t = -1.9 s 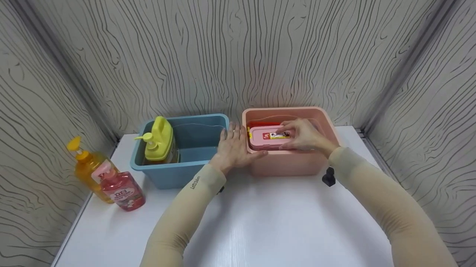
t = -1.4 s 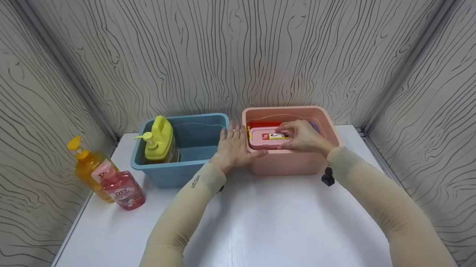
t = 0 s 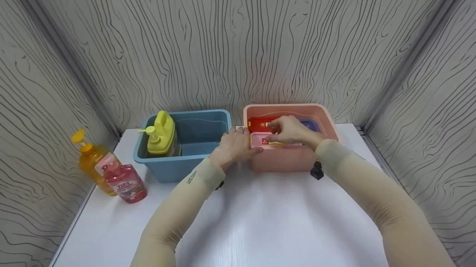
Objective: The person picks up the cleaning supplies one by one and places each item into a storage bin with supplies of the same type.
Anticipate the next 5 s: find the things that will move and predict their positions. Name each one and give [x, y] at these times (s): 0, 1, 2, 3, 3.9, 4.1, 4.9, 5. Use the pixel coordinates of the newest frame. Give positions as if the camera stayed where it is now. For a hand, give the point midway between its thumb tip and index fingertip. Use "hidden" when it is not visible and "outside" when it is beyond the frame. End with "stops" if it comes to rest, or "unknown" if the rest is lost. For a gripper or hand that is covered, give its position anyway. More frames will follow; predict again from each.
left hand: [261, 147] [240, 148] [204, 147] [164, 153] [121, 156] [118, 159] [122, 164] [122, 164]
right hand: [271, 142] [254, 145] [237, 146] [233, 147] [229, 145] unknown

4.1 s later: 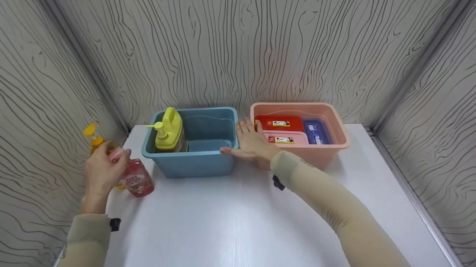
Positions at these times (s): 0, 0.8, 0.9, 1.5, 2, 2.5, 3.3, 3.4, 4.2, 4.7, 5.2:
pink pump soap bottle: [135, 177] [134, 176] [134, 176] [134, 176] [134, 177] [134, 178] [142, 173] [143, 171] [156, 154] [168, 139] [176, 130]
left hand: [127, 153] [131, 158] [131, 159] [133, 163] [132, 166] [133, 166] [137, 155] [139, 152] [158, 134] [171, 117] [180, 107]

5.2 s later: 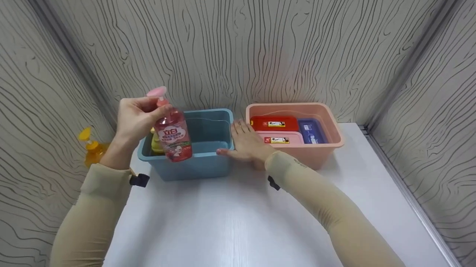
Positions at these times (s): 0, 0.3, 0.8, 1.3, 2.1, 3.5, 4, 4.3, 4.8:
pink pump soap bottle: [172, 132] [176, 127] [183, 122] [191, 120] [198, 115] [206, 118] [206, 122] [207, 124] [211, 129]
left hand: [176, 109] [181, 107] [190, 102] [198, 102] [205, 96] [212, 104] [212, 108] [214, 111] [217, 117]

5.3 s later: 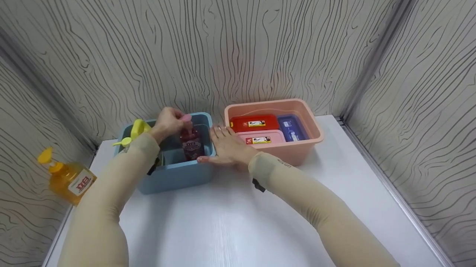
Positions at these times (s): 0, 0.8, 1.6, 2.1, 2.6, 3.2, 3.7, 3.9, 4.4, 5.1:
left hand: [196, 129] [196, 131] [188, 126] [186, 128] [184, 135] [177, 144] [166, 144] [160, 145] [144, 150] [117, 158]

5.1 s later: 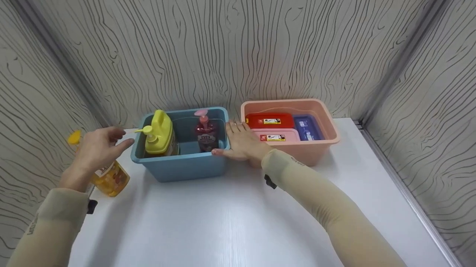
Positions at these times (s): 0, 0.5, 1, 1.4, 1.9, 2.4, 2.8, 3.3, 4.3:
left hand: [137, 144] [118, 152] [101, 161] [92, 164] [90, 159] [93, 159] [92, 156] [92, 156] [95, 150]

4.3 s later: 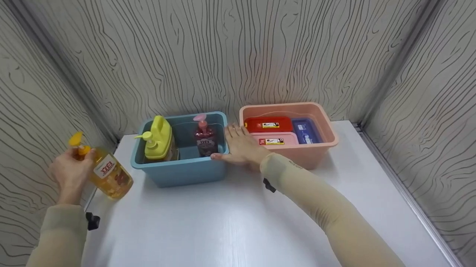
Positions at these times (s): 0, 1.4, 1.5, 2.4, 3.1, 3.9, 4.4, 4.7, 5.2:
orange pump soap bottle: [106, 172] [104, 156] [103, 156] [107, 157] [118, 153] [143, 143] [157, 138] [162, 134] [172, 128]
left hand: [95, 157] [93, 137] [92, 135] [95, 132] [106, 126] [138, 115] [153, 110] [159, 107] [174, 102]

